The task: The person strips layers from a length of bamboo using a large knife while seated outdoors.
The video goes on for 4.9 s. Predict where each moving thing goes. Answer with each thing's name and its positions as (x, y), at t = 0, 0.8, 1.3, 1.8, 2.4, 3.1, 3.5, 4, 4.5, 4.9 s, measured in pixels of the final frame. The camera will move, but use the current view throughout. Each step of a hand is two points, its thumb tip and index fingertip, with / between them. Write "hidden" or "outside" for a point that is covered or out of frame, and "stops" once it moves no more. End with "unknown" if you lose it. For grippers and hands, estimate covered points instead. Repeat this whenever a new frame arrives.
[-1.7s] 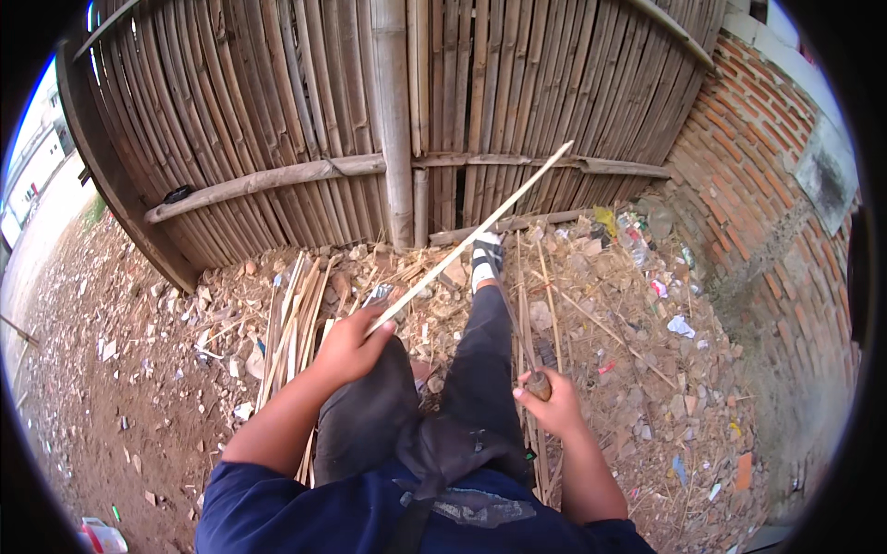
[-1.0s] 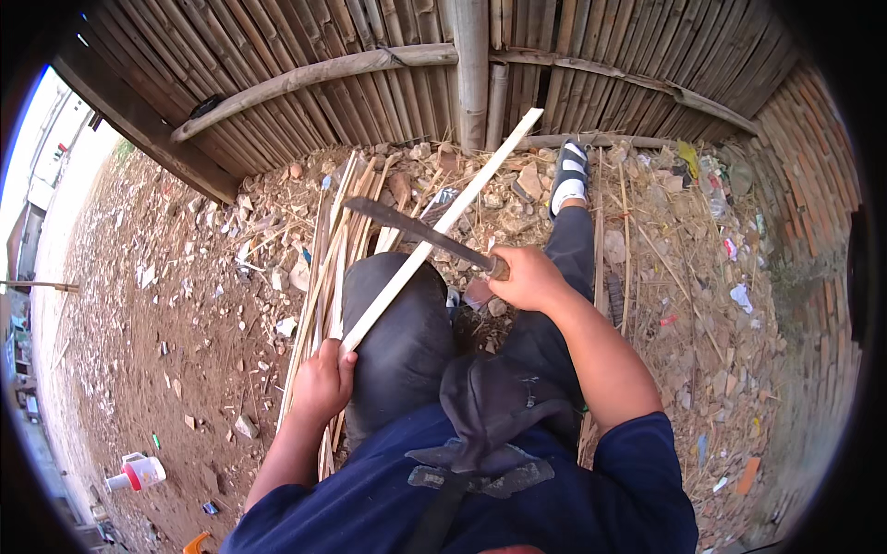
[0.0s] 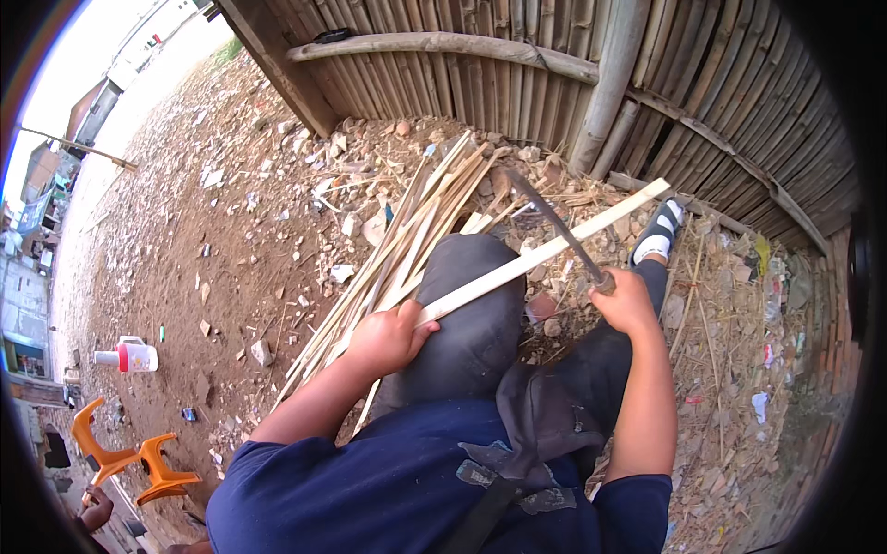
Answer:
pale bamboo strip: (538, 256) (541, 248) (542, 242) (543, 248) (544, 246) (574, 250) (552, 246) (542, 239) stops
large knife with wooden handle: (560, 227) (543, 233) (531, 234) (518, 264) (583, 212) (555, 255) (596, 190) (596, 205) (544, 233) (552, 214)
left hand: (431, 329)/(409, 318) (422, 322)/(403, 315) (417, 324)/(398, 317) (418, 325)/(398, 317) (416, 320)/(399, 314) (430, 312)/(414, 306) (417, 315)/(399, 307) stops
right hand: (588, 289)/(593, 285) (580, 300)/(588, 295) (573, 303)/(585, 290) (582, 313)/(598, 294) (611, 287)/(626, 280) (613, 321)/(624, 304) (624, 267)/(631, 255) (620, 278)/(622, 272) (595, 293)/(595, 283) (598, 282)/(598, 275)

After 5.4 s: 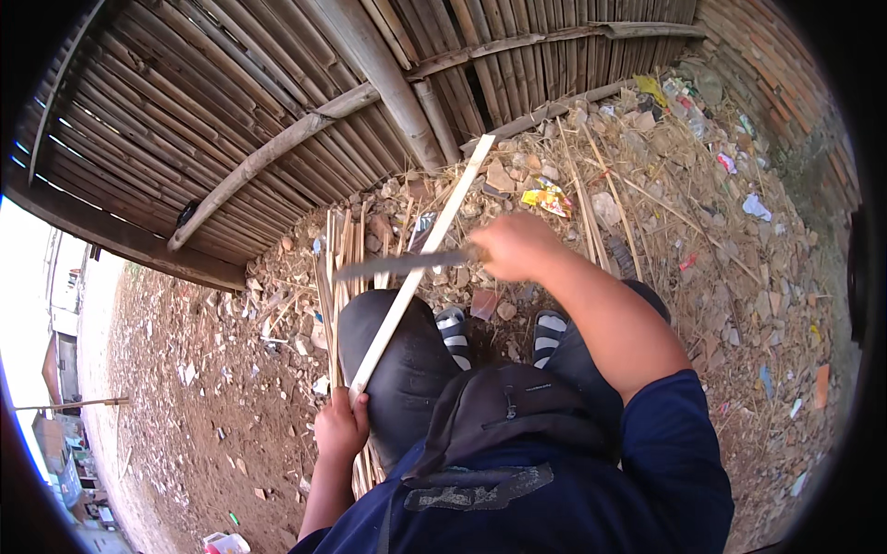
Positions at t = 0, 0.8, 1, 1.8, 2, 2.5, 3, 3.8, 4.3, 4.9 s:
pale bamboo strip: (423, 263) (417, 258) (421, 262) (425, 266) (426, 267) (417, 245) (415, 266) (429, 268) (424, 264) (422, 264)
large knife with wooden handle: (410, 262) (418, 226) (428, 207) (476, 185) (456, 174) (540, 123) (477, 145) (431, 258) (430, 252) (469, 171)
left hand: (363, 396)/(347, 399) (363, 393)/(347, 395) (362, 392)/(346, 395) (360, 392)/(342, 392) (357, 392)/(340, 393) (359, 392)/(347, 390) (361, 398)/(348, 403) (355, 389)/(351, 404) (353, 387)/(348, 404) (346, 380)/(348, 407)
right hand: (493, 262)/(488, 257) (495, 250)/(495, 246) (494, 246)/(496, 243) (528, 227)/(527, 222) (521, 224)/(521, 220) (552, 184)/(554, 181) (525, 199)/(529, 192) (509, 273)/(510, 257) (494, 265)/(496, 256) (516, 226)/(516, 222)

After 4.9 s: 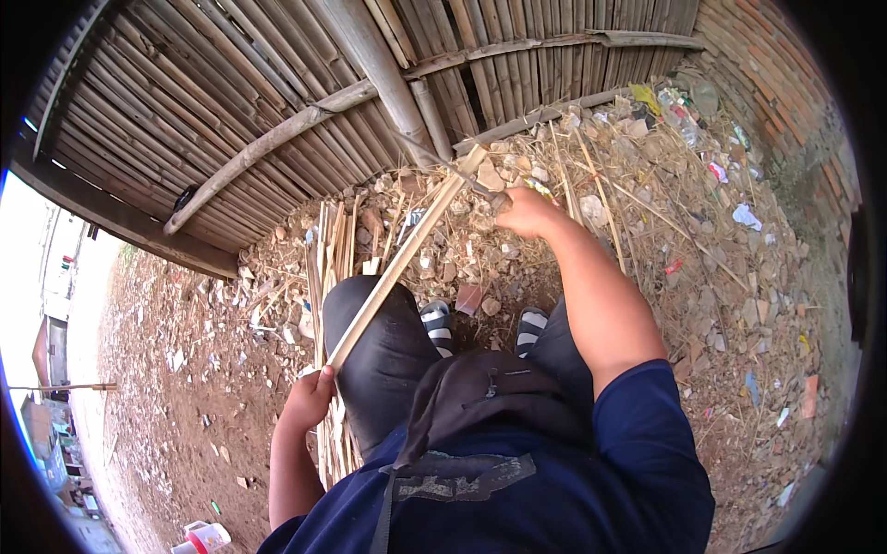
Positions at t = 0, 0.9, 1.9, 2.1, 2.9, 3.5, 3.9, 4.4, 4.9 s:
pale bamboo strip: (405, 256) (395, 254) (411, 257) (408, 268) (414, 266) (413, 278) (410, 263) (406, 263) (408, 252)
large knife with wooden handle: (452, 168) (391, 232) (401, 248) (461, 167) (418, 222) (452, 214) (454, 186) (458, 183) (441, 199)
left hand: (327, 367)/(329, 394) (339, 369)/(327, 383) (341, 367)/(328, 382) (337, 364)/(322, 381) (350, 379)/(330, 384) (351, 378)/(334, 388) (349, 369)/(336, 382) stops
right hand: (495, 222)/(497, 217) (469, 253)/(468, 247) (480, 239)/(477, 232) (503, 217)/(506, 210) (498, 236)/(499, 228) (501, 247)/(502, 239) (497, 233)/(498, 223) (500, 227)/(500, 217) (494, 238)/(491, 216)

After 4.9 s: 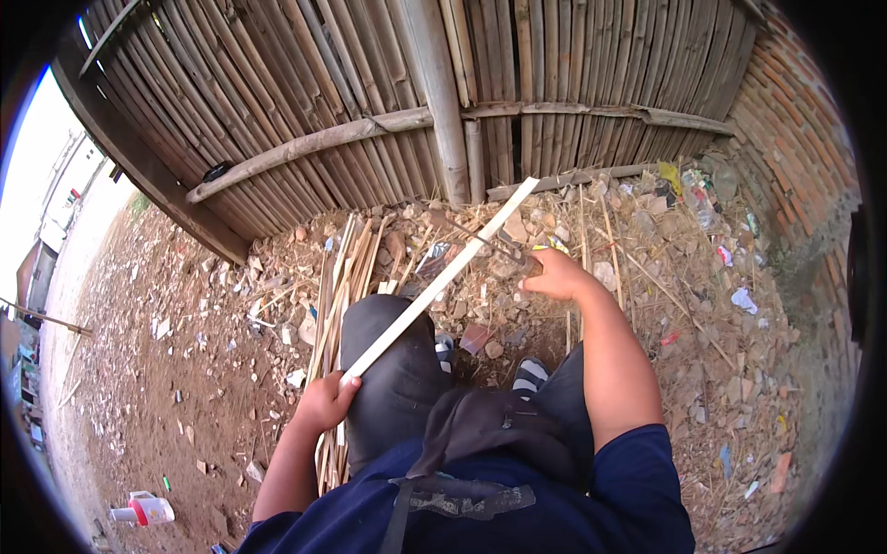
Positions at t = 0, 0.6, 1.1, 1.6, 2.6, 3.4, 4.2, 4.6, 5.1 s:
large knife with wooden handle: (482, 240) (480, 235) (489, 226) (467, 240) (443, 269) (496, 207) (436, 278) (457, 259) (493, 228)
right hand: (524, 286)/(523, 264) (522, 288)/(527, 269) (514, 282)/(528, 268) (510, 288)/(519, 269) (511, 297)/(514, 290) (531, 269)/(535, 259) (498, 322)/(505, 311) (509, 297)/(513, 293) (522, 285)/(526, 278)

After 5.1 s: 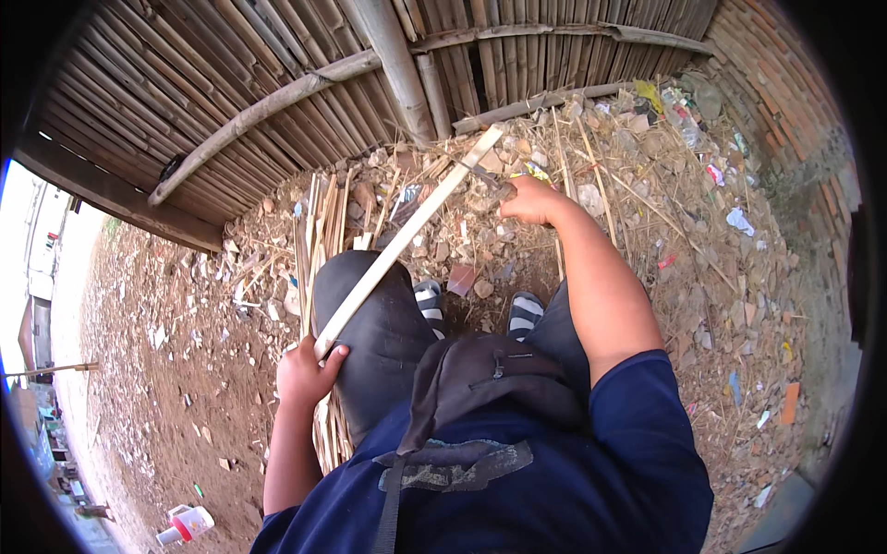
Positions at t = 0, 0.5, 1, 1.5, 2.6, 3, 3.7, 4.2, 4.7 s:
large knife with wooden handle: (457, 161) (455, 160) (421, 193) (416, 196) (406, 198) (441, 151) (389, 222) (390, 220) (443, 148)
left hand: (347, 348)/(315, 353) (343, 351)/(314, 355) (343, 350)/(318, 355) (342, 351)/(317, 357) (324, 355)/(316, 372) (327, 356)/(316, 373) (329, 357)/(321, 373) (327, 352)/(326, 371) (321, 345)/(318, 369)
right hand: (499, 218)/(502, 209) (500, 213)/(504, 199) (485, 228)/(487, 222) (488, 231)/(487, 223) (480, 218)/(484, 206) (494, 201)/(492, 195) (471, 231)/(469, 224) (472, 239)/(468, 226) (487, 199)/(485, 193)

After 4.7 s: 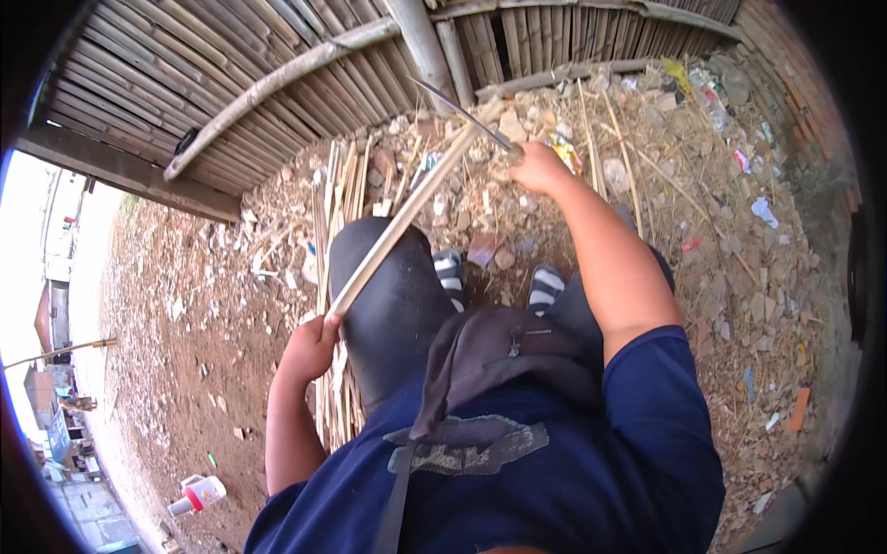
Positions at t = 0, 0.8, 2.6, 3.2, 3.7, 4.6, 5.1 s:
pale bamboo strip: (410, 209) (420, 185) (411, 213) (416, 206) (412, 209) (412, 209) (408, 217)
large knife with wooden handle: (466, 115) (398, 213) (405, 178) (405, 223) (419, 203) (444, 157) (407, 190)
left hand: (336, 312)/(332, 337) (339, 314)/(337, 342) (334, 348)/(338, 376) (338, 344)/(340, 371) (340, 343)/(342, 370) (340, 348)/(344, 374) (344, 358)/(340, 374)
right hand: (511, 167)/(509, 162) (488, 200)/(485, 197) (505, 186)/(497, 179) (498, 206)/(492, 199) (494, 205)/(488, 196) (523, 176)/(531, 157) (491, 209)/(488, 199)

